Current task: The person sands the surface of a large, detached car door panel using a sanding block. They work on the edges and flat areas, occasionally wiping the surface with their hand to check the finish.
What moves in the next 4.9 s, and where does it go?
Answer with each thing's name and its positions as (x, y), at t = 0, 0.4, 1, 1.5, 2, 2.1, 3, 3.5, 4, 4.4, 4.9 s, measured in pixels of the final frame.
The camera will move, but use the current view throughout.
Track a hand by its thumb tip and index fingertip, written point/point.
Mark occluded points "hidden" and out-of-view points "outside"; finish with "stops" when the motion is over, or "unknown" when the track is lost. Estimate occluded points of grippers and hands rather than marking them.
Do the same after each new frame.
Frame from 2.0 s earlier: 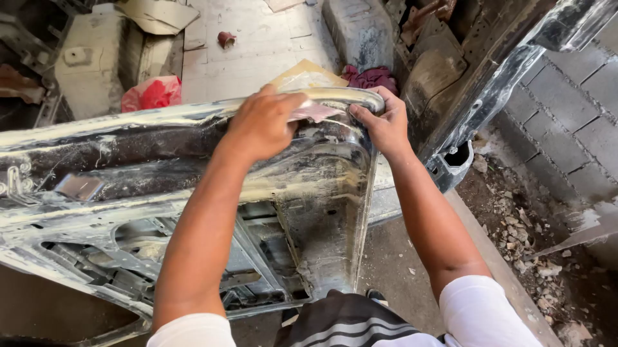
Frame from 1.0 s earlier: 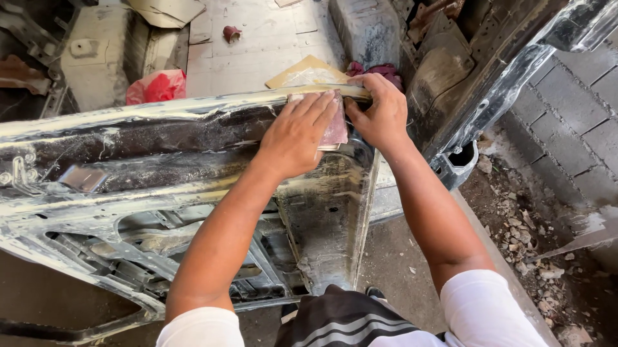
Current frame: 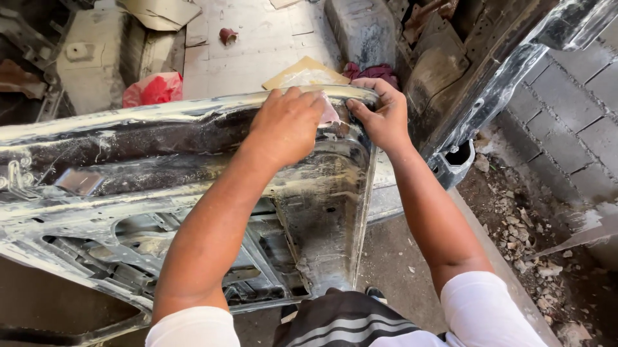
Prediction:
folded reddish sandpaper: (325, 110) (338, 117) (304, 104) (301, 114) (311, 118) (300, 118) (296, 117) (299, 114) (318, 117) (315, 116) (335, 120)
left hand: (310, 123)/(322, 108) (317, 123)/(339, 110) (288, 108)/(287, 92) (285, 118)/(290, 95) (280, 123)/(266, 82) (281, 127)/(269, 85) (282, 113)/(268, 84) (281, 126)/(266, 84) (285, 123)/(264, 84) stops
right hand: (350, 101)/(354, 85) (350, 107)/(336, 91) (329, 105)/(313, 90) (320, 114)/(304, 95) (327, 104)/(311, 92) (318, 106)/(302, 93) (310, 108)/(304, 97) (318, 104)/(305, 93) (339, 106)/(328, 93) (334, 107)/(323, 95) (356, 110)/(346, 96)

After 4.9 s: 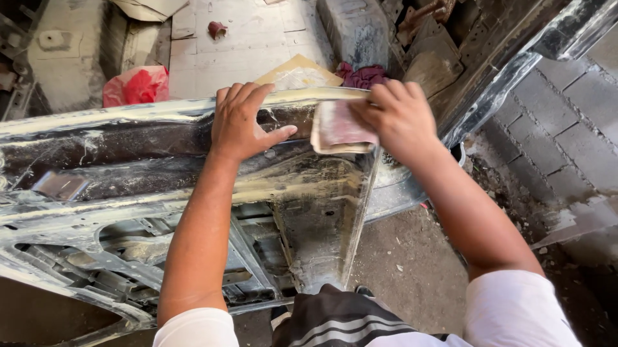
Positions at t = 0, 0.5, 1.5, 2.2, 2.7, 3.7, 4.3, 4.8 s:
folded reddish sandpaper: (344, 126) (351, 83) (265, 73) (294, 80) (307, 80) (317, 79) (279, 82) (284, 81)
left hand: (294, 130)/(271, 87) (318, 120)/(287, 57) (269, 93)/(267, 87) (295, 94)/(283, 91) (299, 88)/(285, 92) (303, 93)/(297, 90) (271, 98)/(262, 95) (281, 92)/(267, 91)
right hand: (366, 117)/(356, 102) (356, 101)/(348, 85) (339, 76)/(331, 69) (305, 106)/(325, 85) (307, 111)/(343, 51) (306, 112)/(343, 55) (303, 113)/(339, 59) (300, 111)/(336, 57)

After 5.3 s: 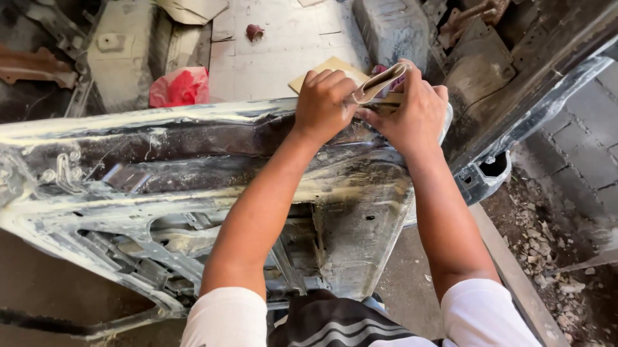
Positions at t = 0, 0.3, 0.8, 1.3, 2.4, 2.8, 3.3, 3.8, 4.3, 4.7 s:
folded reddish sandpaper: (379, 84) (358, 79) (380, 77) (335, 78) (361, 94) (364, 97) (364, 110) (335, 127) (337, 120) (338, 123)
left hand: (356, 94)/(355, 96) (348, 97)/(336, 91) (364, 96)/(356, 87) (330, 97)/(315, 91) (352, 93)/(330, 103) (352, 95)/(333, 102) (341, 101)/(339, 107) (323, 115)/(335, 110) (335, 117)/(342, 104) (329, 111)/(339, 107)
right hand: (355, 119)/(402, 62) (356, 116)/(403, 62) (363, 116)/(404, 63) (360, 117)/(409, 60) (357, 118)/(393, 93) (358, 118)/(393, 91) (372, 120)/(393, 92) (369, 127)/(391, 88) (373, 127)/(390, 86) (375, 124)/(390, 84)

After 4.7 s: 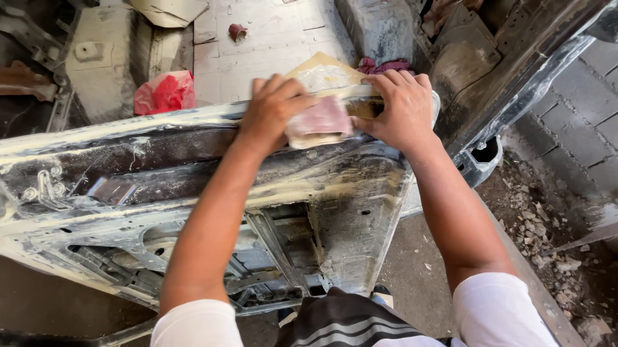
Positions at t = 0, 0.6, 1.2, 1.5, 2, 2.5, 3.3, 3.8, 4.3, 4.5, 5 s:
folded reddish sandpaper: (318, 121) (311, 116) (335, 111) (330, 110) (339, 114) (312, 124) (305, 125) (285, 128) (305, 126) (314, 126) (293, 136)
left hand: (307, 111)/(317, 105) (303, 115)/(307, 102) (326, 111)/(330, 97) (329, 111)/(316, 97) (329, 116)/(331, 97) (302, 111)/(312, 108) (297, 114)/(306, 110) (272, 117)/(284, 111) (288, 117)/(295, 111) (301, 115)/(311, 113) (283, 122)/(294, 120)
right hand: (355, 120)/(365, 78) (343, 122)/(369, 80) (348, 125)/(362, 79) (336, 127)/(367, 80) (350, 114)/(365, 80) (354, 120)/(364, 81) (347, 123)/(366, 80) (338, 126)/(367, 83) (340, 124)/(367, 80) (347, 124)/(364, 79) (341, 126)/(369, 81)

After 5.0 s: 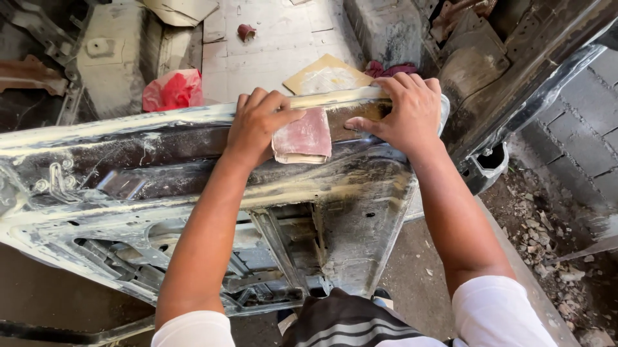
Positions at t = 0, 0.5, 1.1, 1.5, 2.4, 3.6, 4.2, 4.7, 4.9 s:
folded reddish sandpaper: (301, 135) (320, 126) (319, 120) (263, 96) (318, 127) (329, 129) (306, 132) (334, 128) (306, 131)
left hand: (293, 120)/(303, 119) (304, 112)/(311, 107) (309, 122)/(318, 105) (278, 111)/(273, 87) (299, 145)/(305, 110) (301, 123)/(317, 117) (276, 129)/(302, 119) (304, 119)/(327, 113) (275, 126)/(299, 120)
right hand: (350, 126)/(379, 83) (351, 127)/(379, 86) (363, 117)/(377, 79) (340, 120)/(353, 69) (336, 113)/(333, 107) (364, 95)/(355, 78) (364, 94)/(355, 80) (359, 96)/(355, 89) (360, 95)/(355, 87)

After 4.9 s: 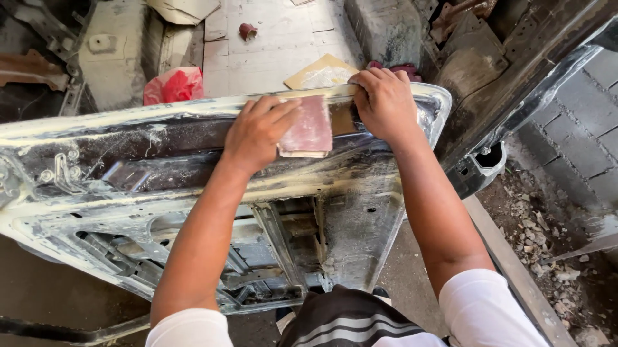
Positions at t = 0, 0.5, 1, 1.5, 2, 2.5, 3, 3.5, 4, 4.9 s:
folded reddish sandpaper: (305, 126) (320, 123) (337, 122) (315, 124) (299, 125) (323, 121) (340, 121) (326, 123) (284, 76) (330, 80)
left hand: (274, 120)/(299, 115) (290, 117)/(312, 111) (310, 115)/(331, 106) (286, 116)/(308, 113) (270, 123)/(293, 112) (295, 112)/(315, 109) (316, 117)/(335, 106) (300, 113)/(321, 108) (277, 93)/(279, 87) (333, 92)/(326, 84)
right hand: (359, 90)/(354, 82) (358, 89)/(354, 81) (358, 88)/(354, 81) (360, 89)/(354, 80) (358, 88)/(353, 78) (359, 88)/(352, 78) (358, 88)/(352, 79) (359, 85)/(353, 78) (358, 87)/(352, 77) (336, 96)/(353, 85)

